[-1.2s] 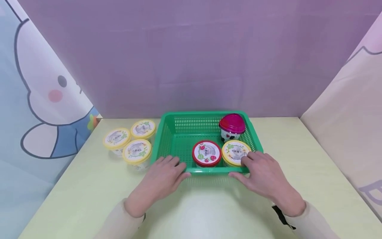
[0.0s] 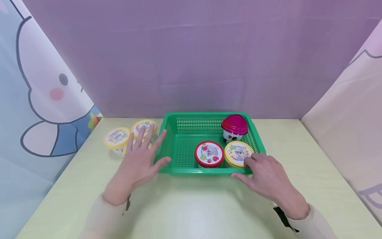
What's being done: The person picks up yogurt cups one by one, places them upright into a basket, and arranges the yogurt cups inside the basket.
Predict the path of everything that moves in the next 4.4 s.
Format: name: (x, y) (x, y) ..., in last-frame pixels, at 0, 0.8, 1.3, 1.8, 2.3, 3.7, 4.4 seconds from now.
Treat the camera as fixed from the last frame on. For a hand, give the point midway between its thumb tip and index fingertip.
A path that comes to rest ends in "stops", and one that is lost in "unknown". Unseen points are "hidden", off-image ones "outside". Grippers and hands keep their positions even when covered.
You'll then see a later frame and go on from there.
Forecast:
white yogurt cup with yellow lid: (139, 154) (139, 154) (139, 153) (139, 153) (139, 155) (141, 136) (145, 118)
left hand: (166, 145) (147, 141) (151, 147) (151, 149) (151, 150) (149, 126) (157, 107)

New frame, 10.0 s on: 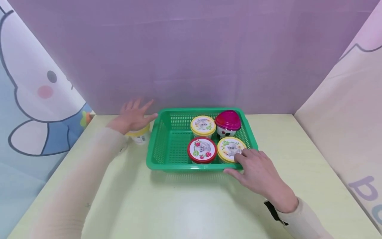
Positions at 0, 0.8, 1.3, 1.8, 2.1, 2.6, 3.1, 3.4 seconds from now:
white yogurt cup with yellow lid: (138, 131) (138, 131) (138, 131) (139, 130) (140, 130) (139, 127) (138, 118) (140, 115)
left hand: (154, 106) (149, 118) (149, 121) (149, 121) (148, 120) (148, 116) (147, 106) (149, 103)

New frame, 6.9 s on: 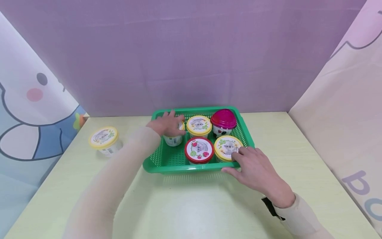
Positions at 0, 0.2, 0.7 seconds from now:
left hand: (184, 125) (184, 126) (187, 117)

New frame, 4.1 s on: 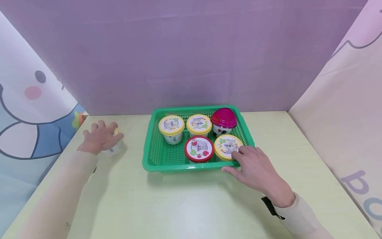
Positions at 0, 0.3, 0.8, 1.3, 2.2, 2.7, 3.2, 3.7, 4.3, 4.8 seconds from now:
white yogurt cup with yellow lid: (109, 140) (111, 141) (118, 139) (122, 134) (128, 124) (132, 123) (139, 123) (151, 126) (162, 137) (171, 144)
left hand: (118, 130) (121, 130) (129, 129) (132, 123) (139, 115) (143, 114) (151, 114) (164, 118) (175, 129) (184, 138)

